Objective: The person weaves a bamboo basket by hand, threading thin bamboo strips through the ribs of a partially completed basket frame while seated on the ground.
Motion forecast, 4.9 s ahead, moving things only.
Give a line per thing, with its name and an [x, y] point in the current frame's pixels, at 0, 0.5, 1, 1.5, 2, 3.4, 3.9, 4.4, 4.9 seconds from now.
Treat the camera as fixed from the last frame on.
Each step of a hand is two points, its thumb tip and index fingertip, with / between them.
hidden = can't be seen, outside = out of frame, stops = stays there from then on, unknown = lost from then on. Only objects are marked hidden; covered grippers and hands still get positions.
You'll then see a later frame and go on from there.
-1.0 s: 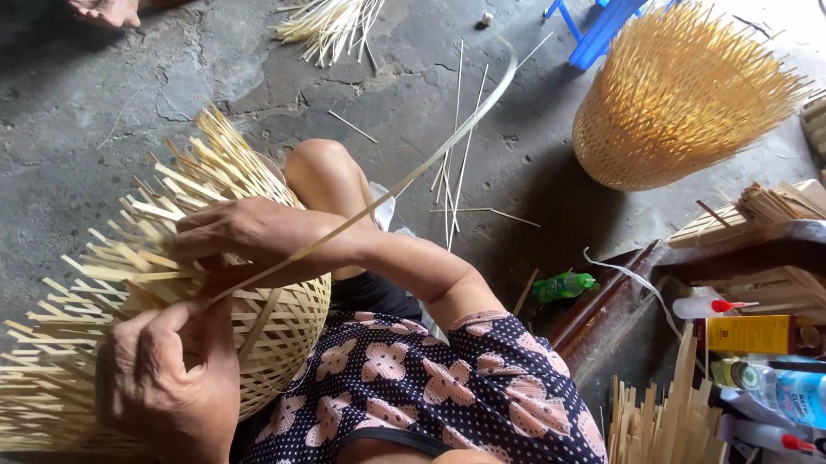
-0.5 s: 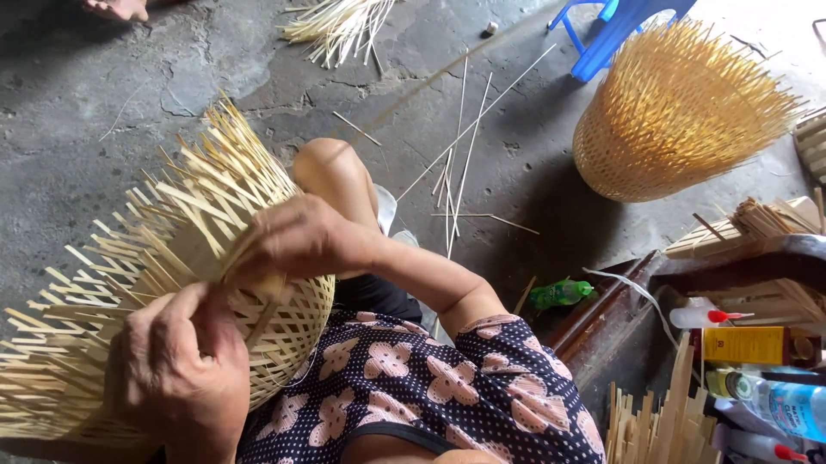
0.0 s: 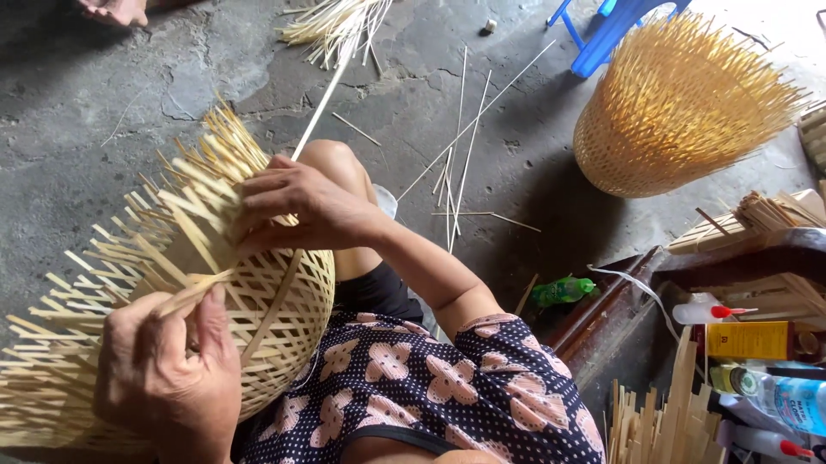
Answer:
partially woven bamboo basket: [200, 284] [177, 292] [172, 327] [185, 295] [214, 281] [158, 328] [165, 314] [187, 273] [204, 269]
long thin bamboo weaving strip: [307, 135] hidden hidden hidden [304, 156] hidden hidden [291, 137] [290, 140]
left hand: [209, 293]/[195, 307] [154, 318]/[107, 315] outside [98, 397]/[63, 400] [143, 349]/[102, 331] [111, 346]/[82, 354] [122, 348]/[49, 348] [134, 338]/[57, 328] [88, 367]/[102, 347]
right hand: [247, 255]/[238, 241] [265, 239]/[261, 224] [246, 310]/[241, 300] [263, 247]/[247, 245] [248, 285]/[233, 273] [231, 264]/[232, 252] [251, 254]/[244, 243] [235, 263]/[222, 249] [233, 276]/[220, 265]

